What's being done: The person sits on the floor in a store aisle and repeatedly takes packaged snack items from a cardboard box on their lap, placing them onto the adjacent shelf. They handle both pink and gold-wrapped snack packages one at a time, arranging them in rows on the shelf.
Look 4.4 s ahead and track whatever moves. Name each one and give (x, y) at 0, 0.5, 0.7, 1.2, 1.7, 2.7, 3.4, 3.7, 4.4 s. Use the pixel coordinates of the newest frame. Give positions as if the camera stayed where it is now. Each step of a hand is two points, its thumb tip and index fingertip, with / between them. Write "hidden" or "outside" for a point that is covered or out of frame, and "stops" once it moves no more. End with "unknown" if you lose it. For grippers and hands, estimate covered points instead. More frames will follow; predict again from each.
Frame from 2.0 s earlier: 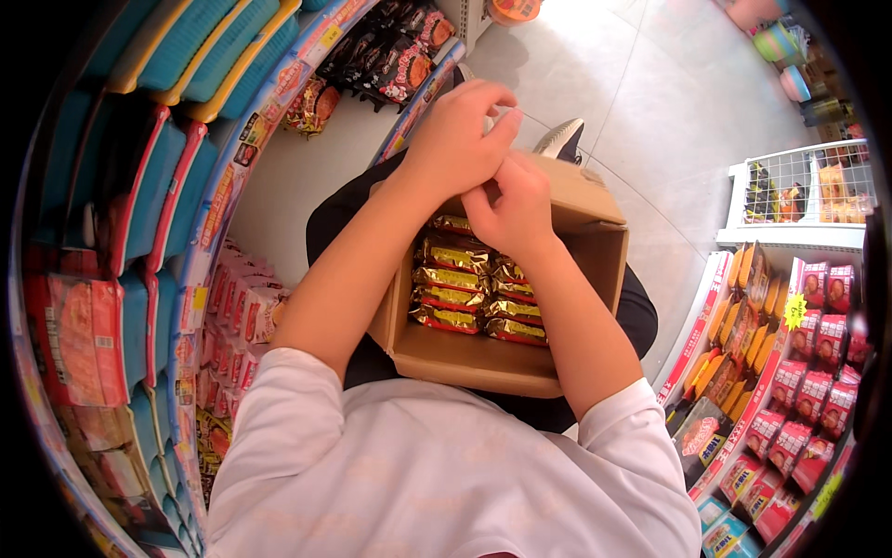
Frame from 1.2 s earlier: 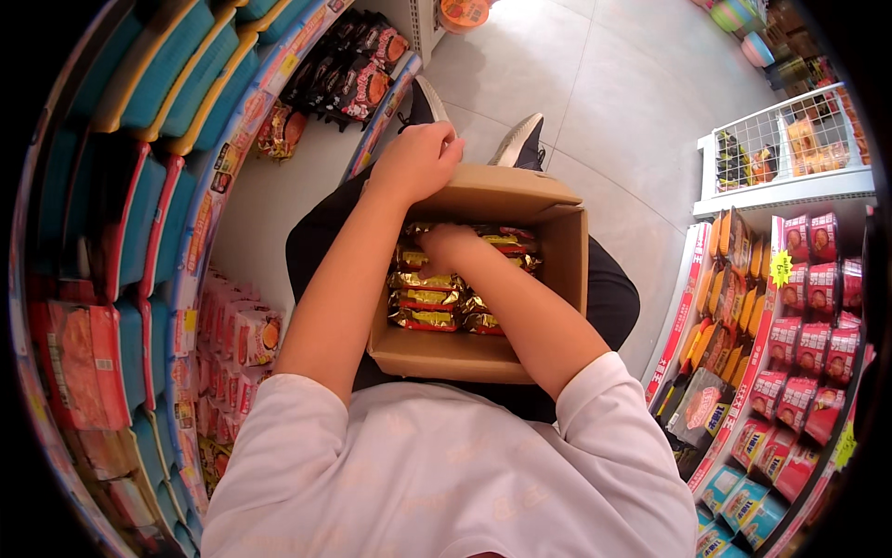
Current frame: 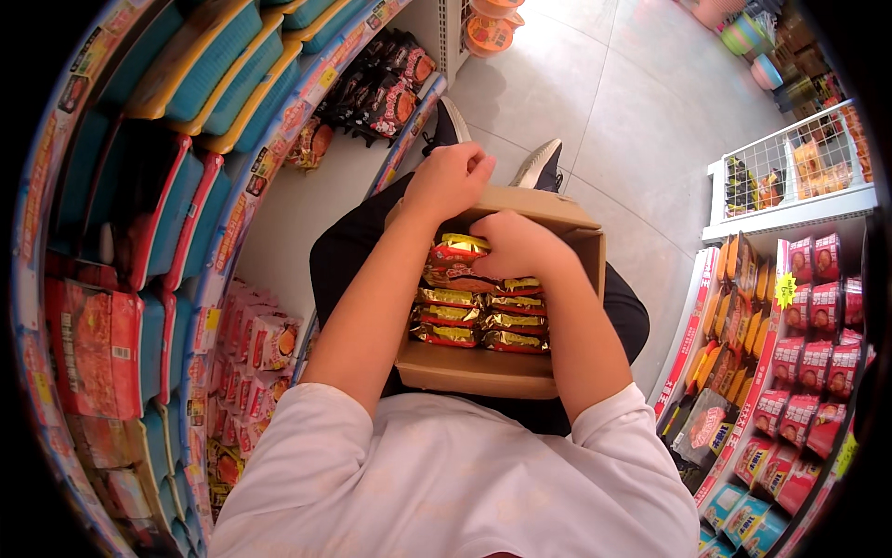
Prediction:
gold and red snack packet: (461, 255) (524, 137) (546, 128) (525, 143) (511, 151) (518, 148) (517, 145) (507, 145) (498, 145)
left hand: (490, 160)/(478, 167) (459, 129)/(469, 144) (457, 129)/(458, 130) (515, 100)/(519, 104) (475, 106)/(504, 115) (481, 115)/(492, 109) (476, 109)/(491, 112) (463, 107)/(492, 114) (438, 120)/(459, 120)
right hand: (484, 266)/(488, 250) (568, 146)/(563, 132) (561, 143)/(572, 137) (531, 161)/(547, 146) (522, 164)/(539, 146) (569, 145)/(556, 134) (570, 138)/(555, 134) (560, 138)/(540, 134) (527, 164)/(537, 140)

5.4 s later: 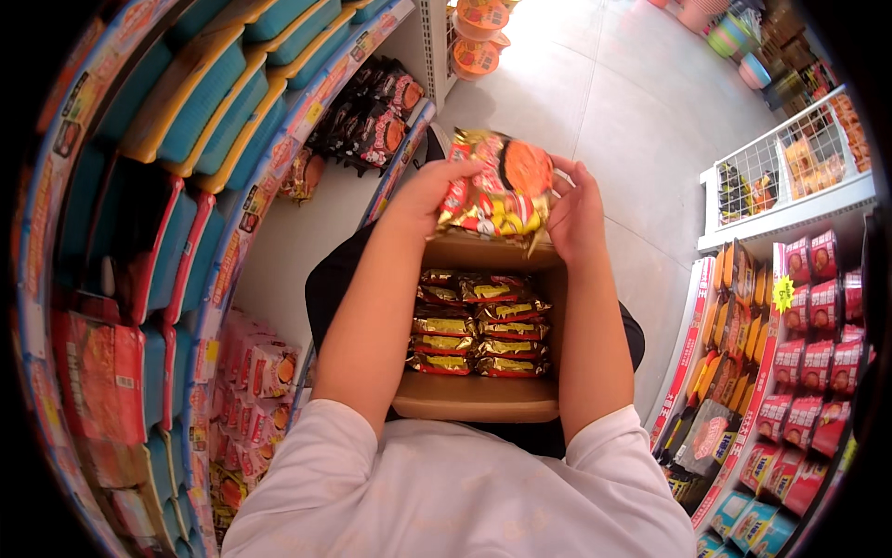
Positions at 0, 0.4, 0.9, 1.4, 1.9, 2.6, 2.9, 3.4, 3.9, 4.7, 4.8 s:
gold and red snack packet: (498, 186) (345, 174) (314, 181) (319, 168) (311, 181) (312, 170) (310, 177) stops
gold and red snack packet: (443, 326) (443, 326) (443, 326) (443, 326) (443, 326) (443, 326) (443, 326) (443, 326) (423, 331) (423, 323) (422, 323)
left hand: (480, 164)/(483, 165) (333, 171)/(333, 168) (307, 177)/(294, 170) (312, 182)/(286, 166) (312, 194)/(293, 213) (322, 190)/(290, 211) (318, 202)/(292, 218) (413, 209)/(413, 198) (466, 236)/(443, 236) (461, 223)/(438, 227) (461, 224)/(439, 227)
right hand: (578, 162)/(545, 159) (462, 215)/(470, 218) (440, 230)/(463, 239) (445, 230)/(464, 239) (447, 232)/(465, 237) (449, 235)/(465, 238) (442, 235)/(464, 242) (437, 238)/(451, 242) (433, 349)/(423, 318) (434, 323)/(433, 314) (436, 326)/(434, 316)

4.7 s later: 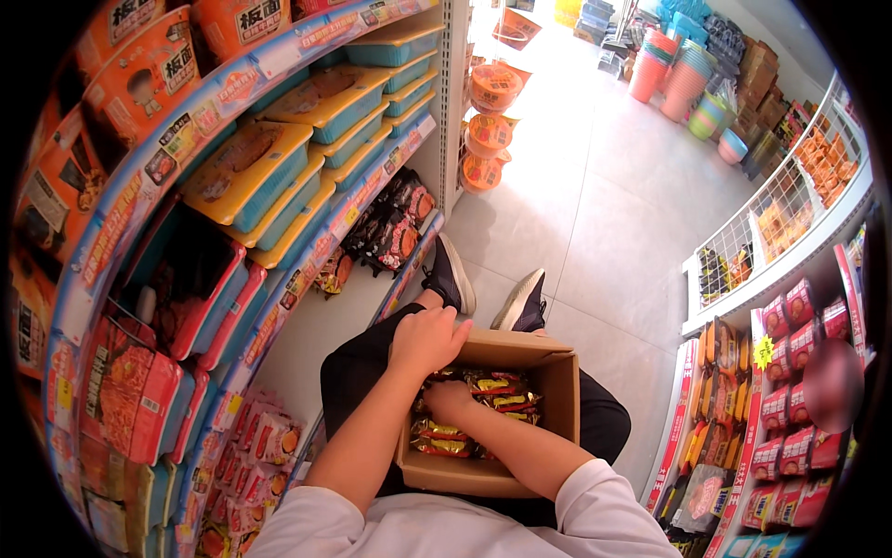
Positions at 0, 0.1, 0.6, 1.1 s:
gold and red snack packet: (425, 412) (425, 411) (482, 374) (539, 267)
left hand: (467, 324)/(447, 327) (466, 324)/(447, 326) (466, 319)/(448, 322) (461, 256)/(461, 252)
right hand: (436, 412)/(435, 404) (437, 414)/(436, 406) (497, 362)/(490, 352) (564, 275)/(562, 266)

